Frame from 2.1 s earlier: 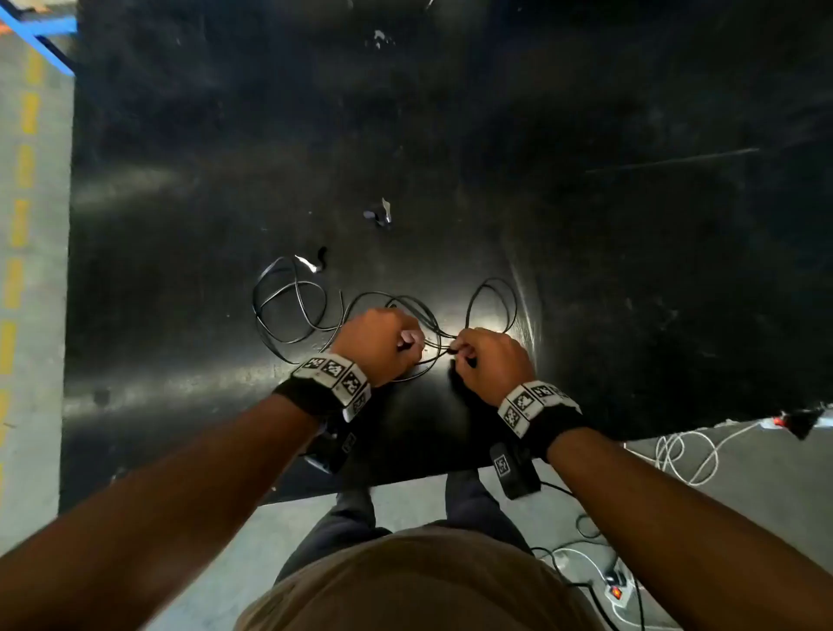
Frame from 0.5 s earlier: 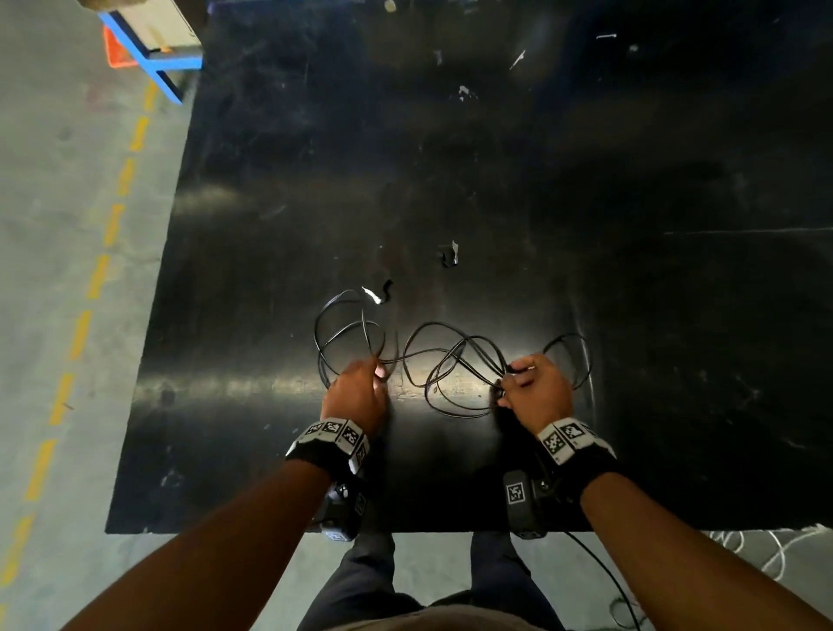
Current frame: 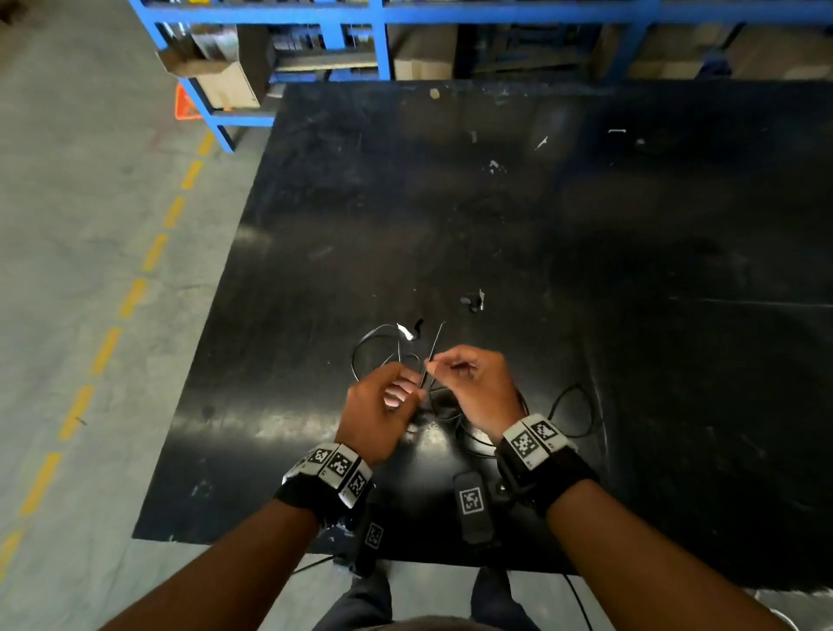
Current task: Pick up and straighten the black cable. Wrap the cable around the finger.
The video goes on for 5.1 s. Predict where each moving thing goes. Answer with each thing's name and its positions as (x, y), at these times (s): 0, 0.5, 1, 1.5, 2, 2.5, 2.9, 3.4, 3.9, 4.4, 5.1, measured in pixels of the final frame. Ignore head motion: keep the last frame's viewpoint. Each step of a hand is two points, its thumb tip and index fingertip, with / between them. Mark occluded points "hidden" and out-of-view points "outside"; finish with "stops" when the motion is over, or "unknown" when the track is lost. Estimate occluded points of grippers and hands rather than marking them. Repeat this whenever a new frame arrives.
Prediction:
black cable: (427, 384) (411, 383) (426, 387) (448, 408) (461, 428) (408, 301) (399, 315) (383, 275) (324, 190) (409, 309) (323, 182)
left hand: (422, 393)/(421, 383) (407, 321)/(428, 308) (262, 177)/(295, 138) (272, 127)/(336, 74) (406, 260)/(449, 258) (222, 91)/(271, 44) (377, 244)/(447, 232) (380, 221)/(415, 209) (246, 88)/(313, 46) (416, 283)/(449, 283) (252, 101)/(306, 59)
right hand: (431, 366)/(429, 366) (409, 335)/(404, 336) (454, 323)/(435, 311) (456, 304)/(448, 307) (422, 231)/(423, 228) (445, 320)/(428, 314) (468, 257)/(467, 251) (413, 242)/(414, 230) (444, 302)/(436, 294) (433, 249)/(433, 239) (442, 300)/(431, 291)

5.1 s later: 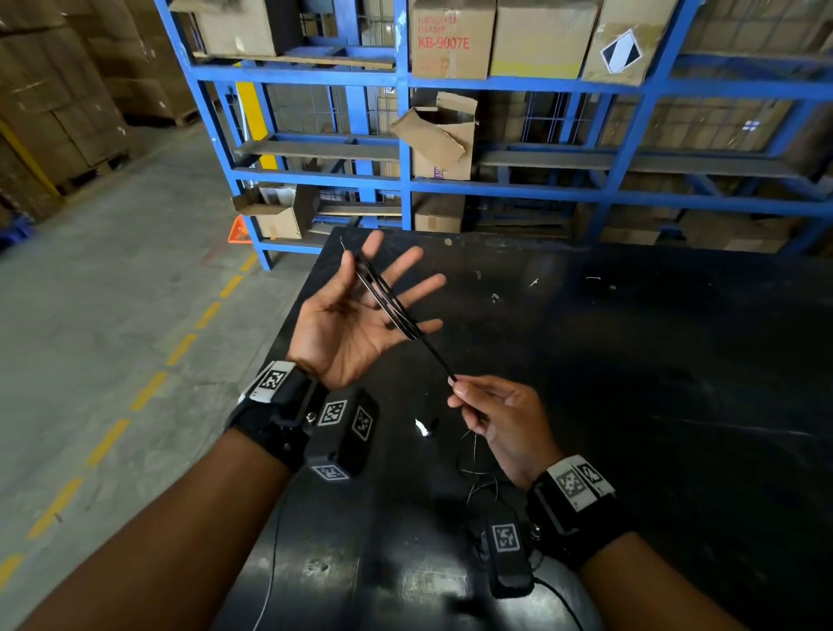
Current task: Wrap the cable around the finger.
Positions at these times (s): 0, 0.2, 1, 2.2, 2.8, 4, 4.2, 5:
black cable: (389, 304) (404, 329) (404, 351) (419, 377) (399, 318) (420, 405) (417, 383) (391, 322)
left hand: (360, 260)/(394, 242) (387, 280)/(431, 267) (399, 317)/(419, 307) (431, 352)/(446, 357) (373, 277)/(409, 265) (439, 376)/(453, 392) (417, 353)/(441, 357) (365, 285)/(398, 272)
right hand: (460, 390)/(452, 382) (459, 393)/(451, 391) (449, 350)/(444, 341) (450, 329)/(445, 324) (447, 391)/(434, 393) (445, 350)/(448, 353) (446, 357)/(447, 360) (435, 403)/(416, 406)

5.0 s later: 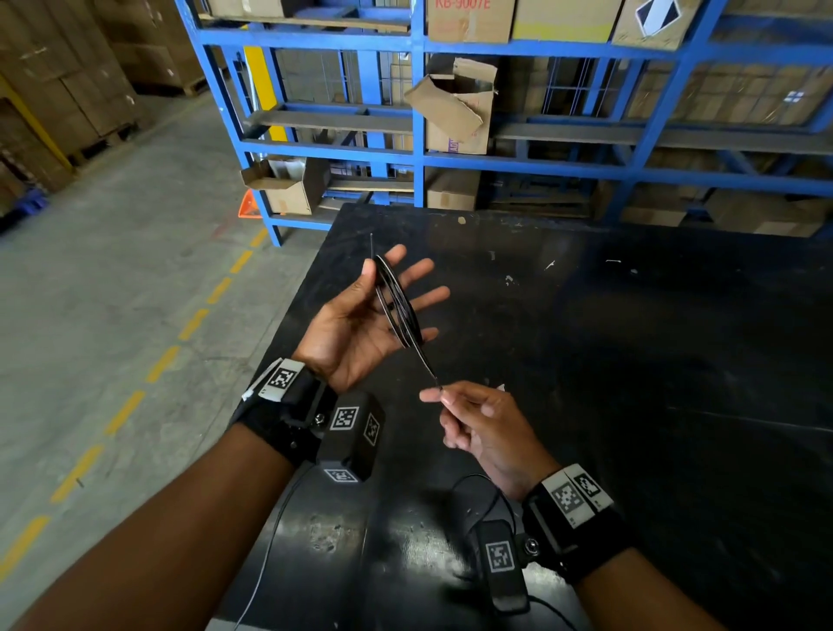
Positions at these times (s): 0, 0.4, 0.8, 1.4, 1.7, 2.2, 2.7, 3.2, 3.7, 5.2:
black cable: (400, 307) (393, 309) (433, 414) (401, 341) (398, 308) (417, 351) (428, 405) (422, 375) (394, 296) (427, 368)
left hand: (372, 268)/(408, 254) (374, 257)/(420, 248) (441, 380)/(474, 388) (386, 306)/(416, 295) (368, 273)/(406, 257) (407, 305)/(452, 303) (442, 373)/(464, 381) (423, 339)/(443, 357) (365, 261)/(403, 246) (417, 337)/(444, 341)
right hand: (445, 394)/(425, 396) (464, 400)/(455, 400) (455, 331)/(456, 325) (444, 358)/(443, 350) (448, 383)/(437, 376) (468, 365)/(478, 377) (453, 335)/(455, 336) (453, 337)/(444, 332) (446, 393)/(434, 387) (463, 336)/(456, 340)

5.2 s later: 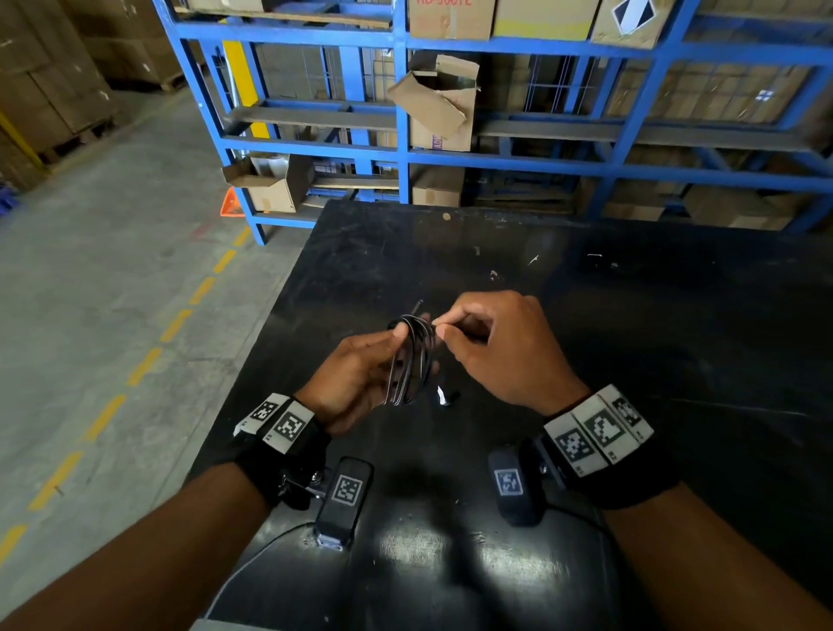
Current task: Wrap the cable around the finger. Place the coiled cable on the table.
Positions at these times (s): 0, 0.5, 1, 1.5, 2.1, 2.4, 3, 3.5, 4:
black cable: (411, 359) (384, 299) (400, 350) (394, 353) (435, 396) (439, 414) (431, 444) (405, 402) (407, 384)
left hand: (401, 329)/(428, 333) (353, 266)/(388, 246) (374, 313)/(418, 303) (365, 321)/(408, 311) (408, 337)/(433, 374) (431, 378)/(433, 387) (426, 415)/(427, 419) (399, 380)/(401, 384) (399, 362)/(402, 366)
right hand: (446, 327)/(439, 331) (435, 387)/(423, 386) (436, 349)/(432, 348) (415, 361)/(414, 332) (451, 371)/(442, 351) (447, 387)/(442, 369) (444, 422)/(445, 413) (468, 396)/(467, 408) (451, 398)/(453, 400)

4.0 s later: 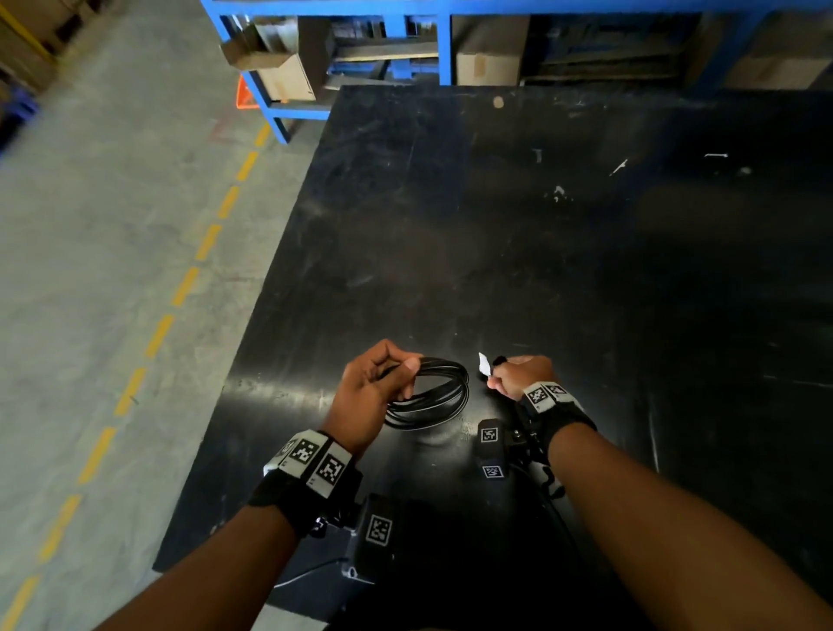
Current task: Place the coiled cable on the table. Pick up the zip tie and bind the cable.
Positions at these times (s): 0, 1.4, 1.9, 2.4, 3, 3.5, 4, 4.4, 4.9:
black cable: (424, 393) (450, 421) (446, 439) (449, 469) (457, 505) (464, 434) (495, 421) (496, 493) (504, 492)
black cable tie strap: (488, 368) (461, 398) (445, 417) (469, 456) (494, 501) (434, 402) (433, 429) (455, 561) (472, 559)
left hand: (414, 361)/(419, 367) (437, 396)/(437, 370) (422, 393)/(437, 399) (439, 417)/(450, 432) (471, 456)/(462, 494) (428, 392)/(449, 429) (438, 424)/(479, 449) (474, 416)/(485, 419) (500, 451)/(488, 472)
right hand: (489, 374)/(491, 373) (473, 406)/(502, 379) (463, 443)/(474, 433) (494, 439)/(493, 432) (498, 471)/(517, 447) (499, 475)/(499, 428) (523, 438)/(530, 429) (522, 483)/(521, 478) (535, 457)/(539, 440)

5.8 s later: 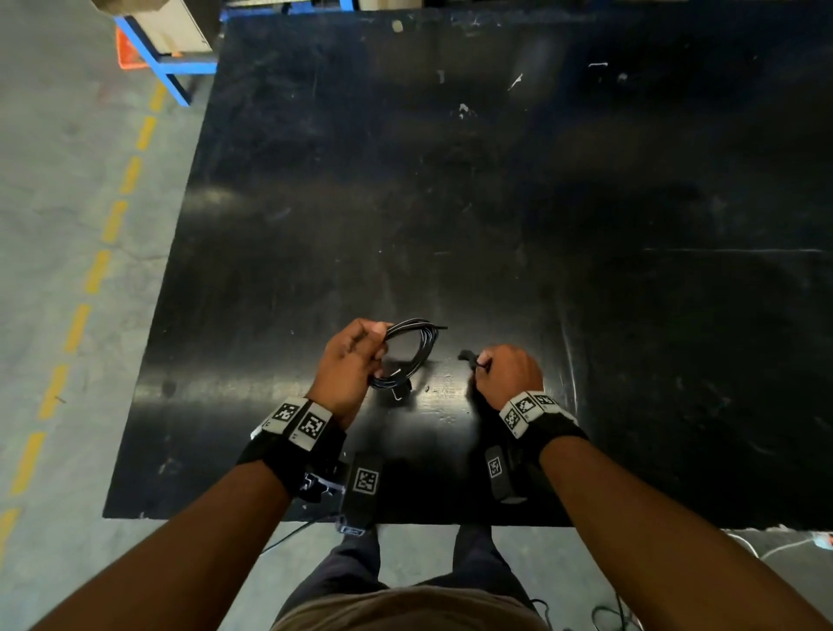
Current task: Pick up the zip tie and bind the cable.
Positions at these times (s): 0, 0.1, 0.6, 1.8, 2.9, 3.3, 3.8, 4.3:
black cable: (404, 353) (401, 348) (405, 329) (397, 299) (392, 325) (392, 315) (412, 314) (418, 342)
black cable tie strap: (401, 388) (401, 383) (398, 366) (388, 333) hidden hidden (368, 312) (390, 336)
black cable tie strap: (471, 359) (471, 352) (463, 330) (394, 266) (405, 298) (428, 293) (453, 310) (449, 340)
left hand: (381, 331)/(389, 339) (379, 326)/(390, 333) (378, 305)/(388, 315) (375, 288)/(382, 275) (390, 299)/(396, 313) (384, 301)/(378, 282) (369, 323)/(370, 307) (392, 345)/(390, 335)
right hand: (484, 365)/(481, 368) (480, 361)/(476, 361) (455, 350)/(455, 344) (413, 294)/(422, 276) (415, 312)/(419, 303) (425, 307)/(426, 282) (454, 320)/(456, 305) (452, 352)/(451, 343)

